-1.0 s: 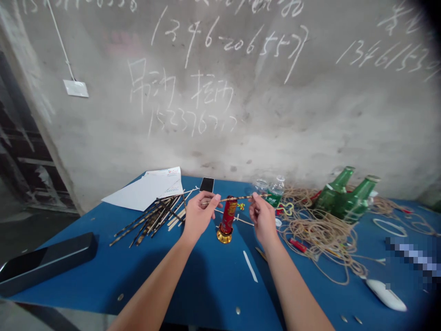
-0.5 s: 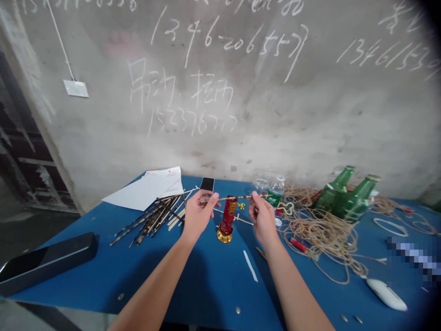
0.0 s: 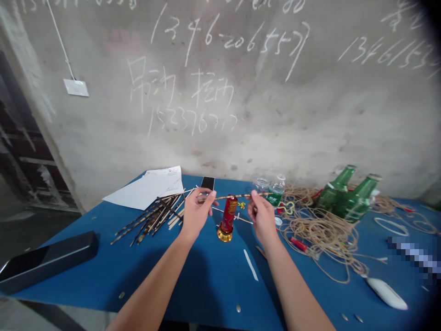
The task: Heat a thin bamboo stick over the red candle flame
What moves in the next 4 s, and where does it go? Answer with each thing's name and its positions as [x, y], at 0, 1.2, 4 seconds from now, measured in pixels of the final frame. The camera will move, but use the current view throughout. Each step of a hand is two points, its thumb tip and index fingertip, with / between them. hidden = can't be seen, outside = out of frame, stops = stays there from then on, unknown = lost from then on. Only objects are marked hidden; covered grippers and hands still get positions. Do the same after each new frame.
thin scorched bamboo stick: [236, 196] [223, 196] [228, 194]

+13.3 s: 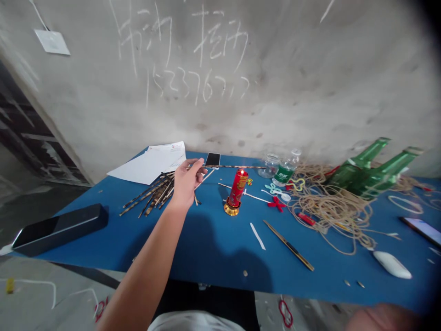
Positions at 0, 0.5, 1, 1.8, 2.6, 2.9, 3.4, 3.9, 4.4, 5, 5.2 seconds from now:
thin scorched bamboo stick: [229, 166] [232, 165] [231, 165] [230, 169] [230, 168] [229, 167] [223, 167] [230, 162] [241, 169] [244, 175] [244, 175]
left hand: [206, 159]/[201, 163] [206, 159]/[202, 163] [204, 157]/[199, 161] [206, 157]/[201, 162] [206, 158]/[200, 163] [203, 158]/[198, 163] [200, 157]/[195, 162] [206, 159]/[202, 157] [215, 164]/[213, 165] [226, 170]/[222, 171] [228, 171]/[223, 171]

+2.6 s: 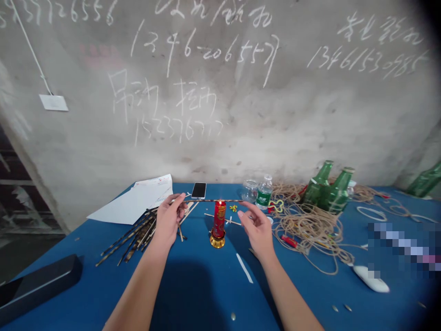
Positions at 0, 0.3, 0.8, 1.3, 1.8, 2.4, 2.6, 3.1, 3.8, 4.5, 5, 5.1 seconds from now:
thin scorched bamboo stick: [210, 200] [209, 200] [204, 200] [209, 195] [219, 201] [223, 206] [222, 207] [224, 202] [239, 201] stops
left hand: [187, 194]/[183, 199] [185, 194]/[182, 198] [183, 194]/[179, 198] [187, 196]/[185, 192] [196, 199]/[195, 200] [205, 204]/[203, 204] [207, 205]/[203, 204] [203, 202]/[203, 201] [203, 202]/[199, 197] [200, 200]/[199, 200] stops
right hand: [239, 211]/[240, 204] [238, 213]/[238, 205] [237, 214]/[235, 205] [258, 205]/[253, 210] [260, 204]/[254, 207] [249, 207]/[246, 205] [252, 207]/[248, 205] [256, 205]/[252, 202] [266, 203]/[263, 202] stops

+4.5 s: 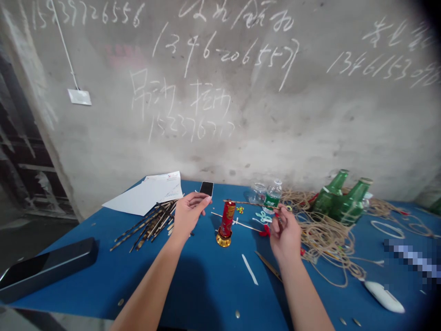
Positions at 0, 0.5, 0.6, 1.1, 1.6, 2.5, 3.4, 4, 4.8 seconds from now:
thin scorched bamboo stick: [254, 204] [251, 203] [251, 203] [244, 201] [234, 202] [225, 199] [217, 198] [215, 197] [214, 196]
left hand: [212, 197]/[209, 198] [212, 198]/[210, 198] [212, 198]/[210, 199] [214, 199]/[213, 195] [208, 195]/[207, 195] [200, 191]/[195, 186] [188, 188]/[182, 185] [185, 189]/[179, 185] [183, 188]/[177, 185]
right hand: [282, 207]/[279, 207] [279, 207]/[277, 206] [279, 207]/[276, 206] [272, 206]/[268, 206] [263, 208]/[260, 205] [252, 210]/[249, 206] [253, 210]/[247, 207] [254, 209]/[249, 207] [258, 208]/[249, 207]

